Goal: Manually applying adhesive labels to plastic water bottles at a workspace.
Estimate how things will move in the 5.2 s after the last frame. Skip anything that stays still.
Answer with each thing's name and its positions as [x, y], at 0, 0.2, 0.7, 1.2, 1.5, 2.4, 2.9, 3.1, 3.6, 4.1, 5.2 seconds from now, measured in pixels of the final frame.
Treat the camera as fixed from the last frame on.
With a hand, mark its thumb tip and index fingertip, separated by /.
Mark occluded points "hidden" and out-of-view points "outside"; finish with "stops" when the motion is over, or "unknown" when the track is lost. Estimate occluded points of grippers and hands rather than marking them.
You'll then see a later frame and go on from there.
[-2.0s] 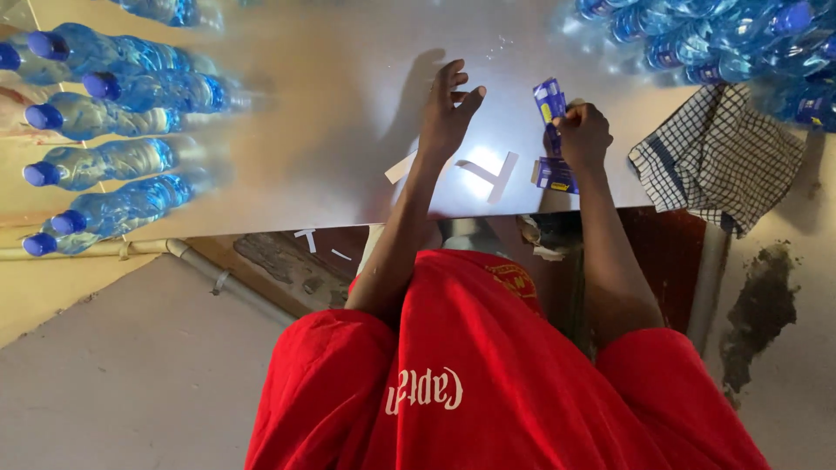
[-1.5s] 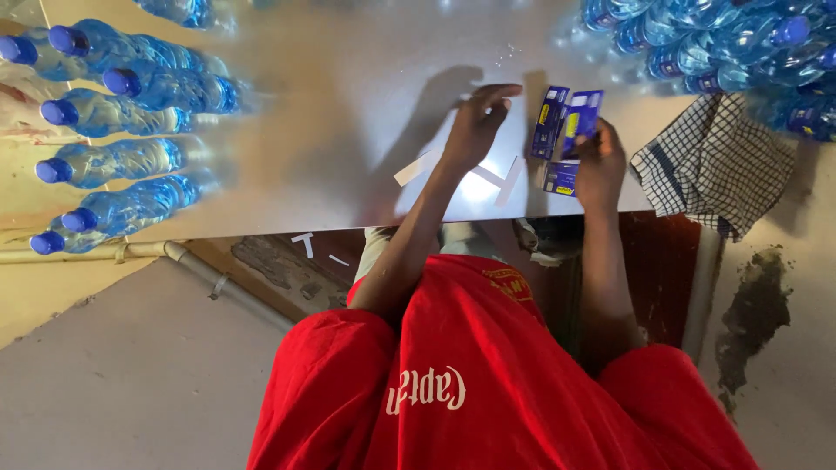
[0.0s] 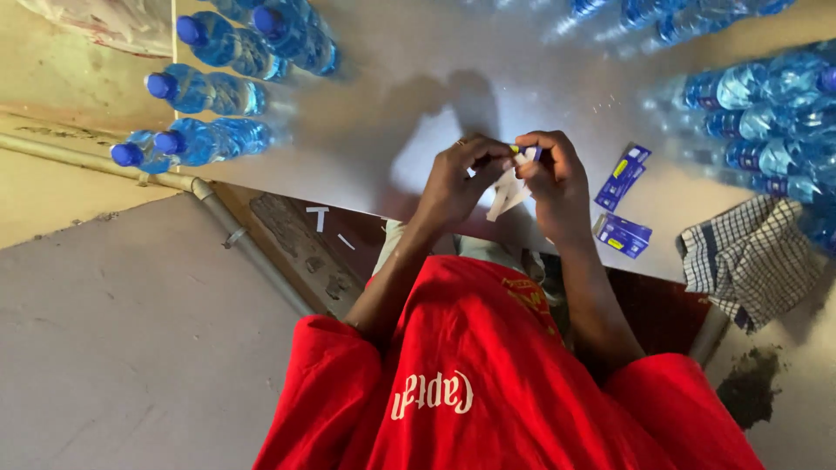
blue-capped plastic water bottle: [298, 37] [298, 37] [298, 37] [302, 46] [342, 115] [353, 123] [348, 125] [355, 135] [424, 137] [706, 134] hidden
blue and yellow adhesive label: [522, 153] [495, 147] [390, 126] [414, 139] [379, 165] [368, 160] [364, 160] [373, 162] [443, 178] hidden hidden
left hand: [509, 162]/[513, 153] [472, 152]/[475, 151] [400, 153]/[381, 131] [327, 45]/[272, 32] [358, 116]/[352, 116] [355, 161]/[361, 167] [353, 163]/[356, 166] [357, 164]/[356, 163] [434, 160]/[418, 140] [670, 145]/[719, 103] [650, 158]/[664, 157]
right hand: [527, 157]/[522, 144] [498, 155]/[502, 141] [435, 141]/[439, 139] [430, 140]/[434, 135] [392, 156]/[398, 146] [377, 143]/[391, 129] [367, 128]/[374, 138] [387, 145]/[375, 157] [456, 173]/[443, 175] [652, 208]/[651, 205] [623, 194]/[628, 178]

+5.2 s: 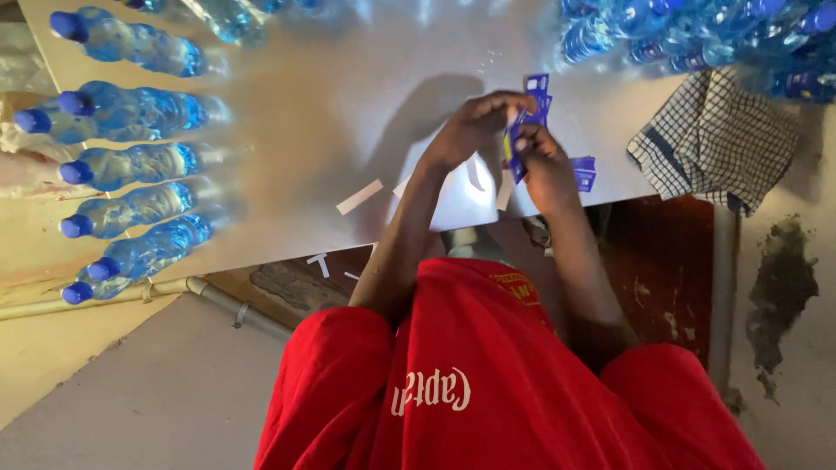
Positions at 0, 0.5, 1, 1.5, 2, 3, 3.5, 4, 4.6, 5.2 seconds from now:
blue-capped plastic water bottle: [133, 166] [133, 166] [133, 166] [133, 166] [133, 166] [219, 162] [286, 183] [288, 181] [292, 189] [340, 177]
blue and yellow adhesive label: [517, 141] [393, 152] [355, 180] [361, 198] [267, 170] [348, 213] [326, 216] [326, 214] [327, 217] [374, 196]
white backing paper strip: hidden hidden [362, 162] [205, 111] stops
left hand: [513, 109]/[527, 102] [386, 157]/[378, 140] [302, 187]/[301, 195] [349, 202]/[349, 193] [282, 209]/[261, 199] [249, 159]/[227, 166] [307, 218]/[308, 222] [302, 214]/[309, 223] [301, 221]/[305, 219] [342, 188]/[335, 179]
right hand: [520, 147]/[514, 132] [383, 160]/[389, 164] [362, 176]/[363, 184] [346, 203]/[347, 189] [348, 213]/[354, 203] [350, 208]/[364, 195] [316, 214]/[324, 203] [317, 202]/[328, 197] [319, 183]/[327, 189] [382, 187]/[369, 202]

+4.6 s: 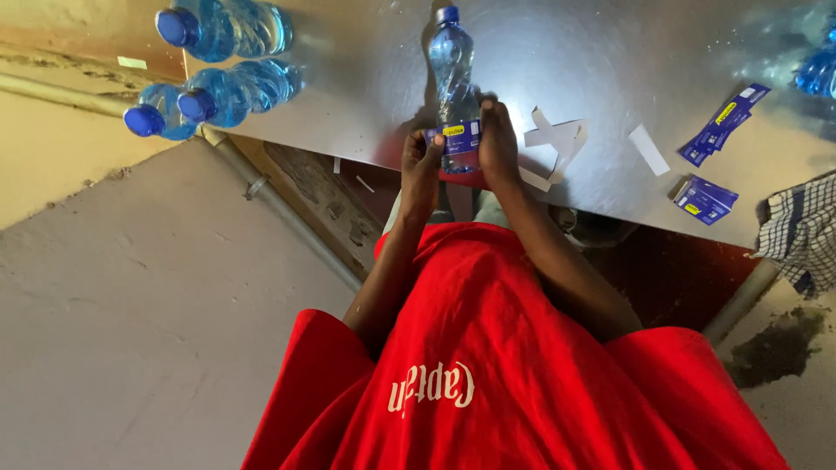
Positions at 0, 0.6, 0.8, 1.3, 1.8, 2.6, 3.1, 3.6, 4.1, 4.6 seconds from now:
blue-capped plastic water bottle: [455, 89] [542, 105] [647, 109] outside outside hidden hidden hidden hidden hidden
blue and yellow adhesive label: [456, 136] [527, 137] [576, 164] hidden hidden hidden hidden hidden hidden hidden
blue and yellow adhesive label: [725, 123] [725, 123] [725, 123] [725, 123] [725, 123] [766, 121] [695, 188] [601, 159] [573, 229] [589, 310]
white backing paper strip: hidden hidden hidden hidden hidden hidden hidden [576, 107] [578, 18] [578, 18]
left hand: [442, 133]/[439, 130] [539, 125]/[499, 98] [622, 149]/[571, 82] [800, 148]/outside outside [728, 86]/[718, 43] [700, 164]/[722, 167] [600, 185]/[590, 149] [569, 224]/[561, 211] [585, 297]/[587, 282]
right hand: [489, 98]/[477, 103] [540, 131]/[516, 141] [556, 177]/[540, 181] [817, 181]/[814, 195] [760, 137]/[772, 137] [757, 130]/[774, 121] [661, 194]/[662, 170] [592, 180]/[587, 180] [572, 241]/[572, 242] [628, 316]/[610, 304]

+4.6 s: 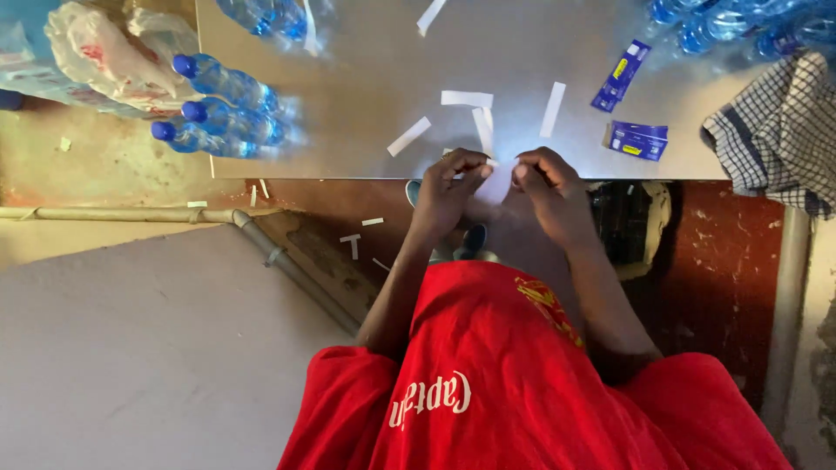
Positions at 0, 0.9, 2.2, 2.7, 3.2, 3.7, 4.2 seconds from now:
blue-capped plastic water bottle: [235, 123] [235, 123] [371, 117] [371, 118] [368, 118] [379, 132] [394, 147]
blue and yellow adhesive label: [496, 180] [424, 156] [380, 141] [381, 138] [370, 145] [382, 159] [404, 166]
left hand: [487, 168]/[489, 160] [367, 174]/[326, 170] [371, 143]/[372, 146] [372, 146]/[375, 150] [380, 150]/[364, 149] [393, 167]/[375, 162] [388, 171]/[387, 171]
right hand: [521, 164]/[512, 169] [437, 164]/[447, 154] [389, 128]/[399, 119] [390, 125]/[400, 115] [383, 147]/[392, 130] [400, 131]/[406, 143] [419, 151]/[417, 156]

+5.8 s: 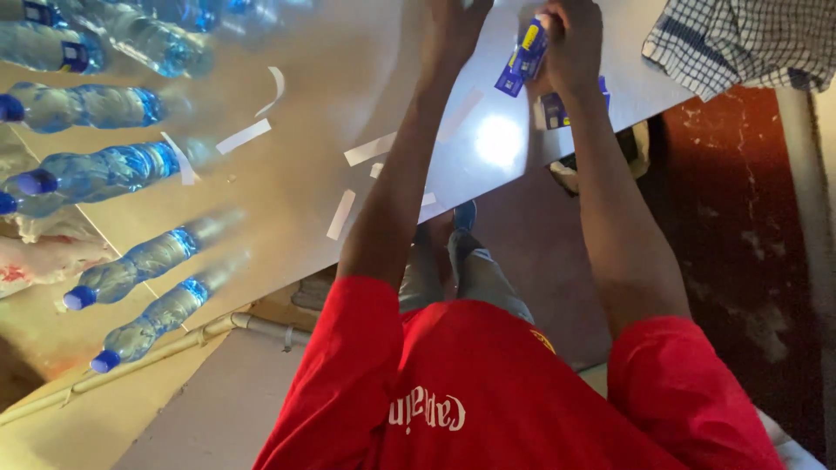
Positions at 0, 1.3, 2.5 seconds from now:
blue and yellow adhesive label: [524, 57] [541, 224] [385, 253]
right hand: [548, 13]/[544, 14] [581, 227]/[571, 223] [398, 264]/[402, 242]

